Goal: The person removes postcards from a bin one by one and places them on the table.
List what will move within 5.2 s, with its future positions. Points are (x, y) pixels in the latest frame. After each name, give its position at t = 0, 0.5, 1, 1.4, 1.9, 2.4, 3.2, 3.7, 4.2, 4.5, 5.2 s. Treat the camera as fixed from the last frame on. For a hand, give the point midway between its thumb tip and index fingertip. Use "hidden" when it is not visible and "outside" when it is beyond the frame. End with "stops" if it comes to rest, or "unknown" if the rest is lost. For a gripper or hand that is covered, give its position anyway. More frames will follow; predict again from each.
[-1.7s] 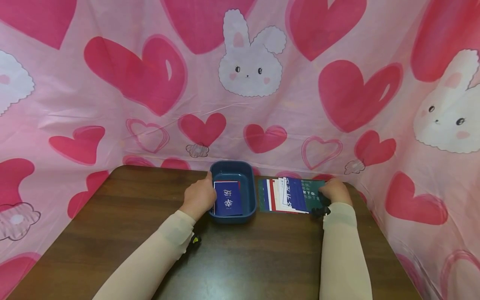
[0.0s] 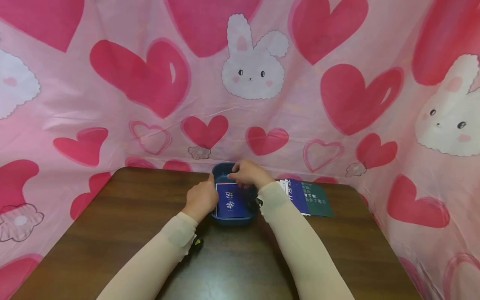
blue postcard with two large characters: (230, 200) (230, 201) (229, 197) (244, 184) (278, 173) (305, 175) (325, 190) (320, 195) (318, 197) stops
right hand: (231, 177) (230, 188) (233, 183) (244, 170) (284, 159) (313, 161) (334, 181) (330, 190) (329, 193) (328, 194) (298, 172)

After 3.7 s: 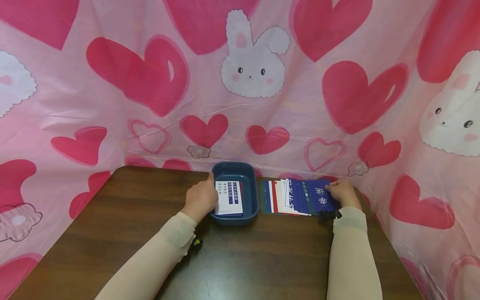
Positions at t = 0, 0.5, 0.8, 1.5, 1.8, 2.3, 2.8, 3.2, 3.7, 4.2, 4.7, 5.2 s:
white postcard with blue text bars: (229, 197) (229, 197) (229, 197) (229, 197) (229, 197) (229, 197) (229, 197) (228, 198) (236, 190) (260, 174) (300, 168) (325, 181)
right hand: (331, 190) (330, 193) (329, 193) (299, 171) (283, 170) (247, 173) (230, 183) (228, 191) (236, 177) (264, 163) (306, 158) (332, 172)

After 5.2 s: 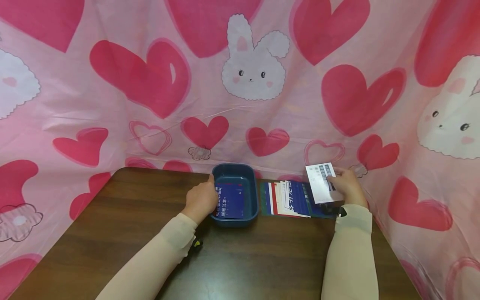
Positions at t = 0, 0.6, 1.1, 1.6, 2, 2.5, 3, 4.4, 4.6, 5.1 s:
white postcard with blue text bars: (324, 182) (325, 196) (325, 200) (326, 201) (318, 205) stops
blue postcard with two lines of text: (229, 201) (229, 201) (229, 201) (229, 201) (229, 201) (229, 201) (229, 201) (232, 196) (235, 192) (262, 175)
right hand: (332, 174) (331, 189) (331, 195) (329, 191) (315, 178) (274, 172) (236, 176) (236, 180) (239, 176) (267, 165)

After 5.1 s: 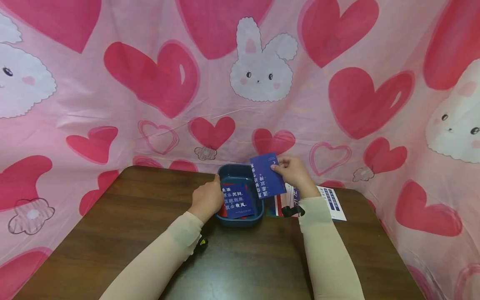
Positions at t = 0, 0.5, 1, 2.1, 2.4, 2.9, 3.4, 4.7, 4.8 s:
blue postcard with two lines of text: (268, 176) (303, 173) (330, 185) (330, 202) stops
right hand: (273, 167) (309, 163) (338, 177) (343, 198) (342, 200) (326, 181) (289, 170) (235, 193) (238, 190)

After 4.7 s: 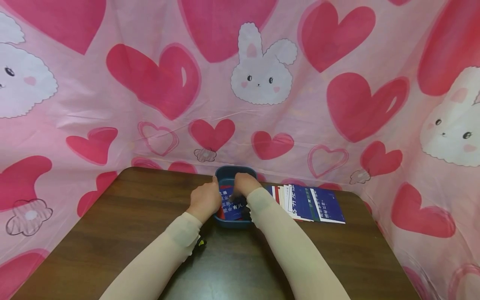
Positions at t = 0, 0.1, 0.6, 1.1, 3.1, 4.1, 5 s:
blue postcard with four lines of text: (235, 203) (235, 202) (245, 186) (280, 175) (329, 202) (331, 206) (331, 206)
red Be Myself postcard: (222, 212) (222, 212) (222, 212) (222, 212) (222, 212) (222, 212) (234, 202)
right hand: (234, 195) (237, 192) (249, 174) (285, 167) (341, 198) (241, 176) (231, 196)

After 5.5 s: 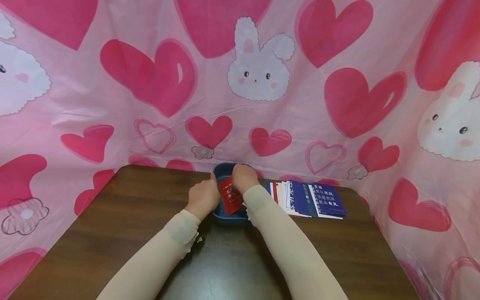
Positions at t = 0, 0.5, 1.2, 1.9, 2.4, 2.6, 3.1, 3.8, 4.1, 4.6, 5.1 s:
red Be Myself postcard: (232, 194) (239, 186) (279, 166) (333, 188) (334, 198) stops
right hand: (234, 184) (239, 179) (282, 160) (345, 178) (342, 193) (341, 197) (342, 189) (276, 171) (244, 174) (231, 187) (231, 193)

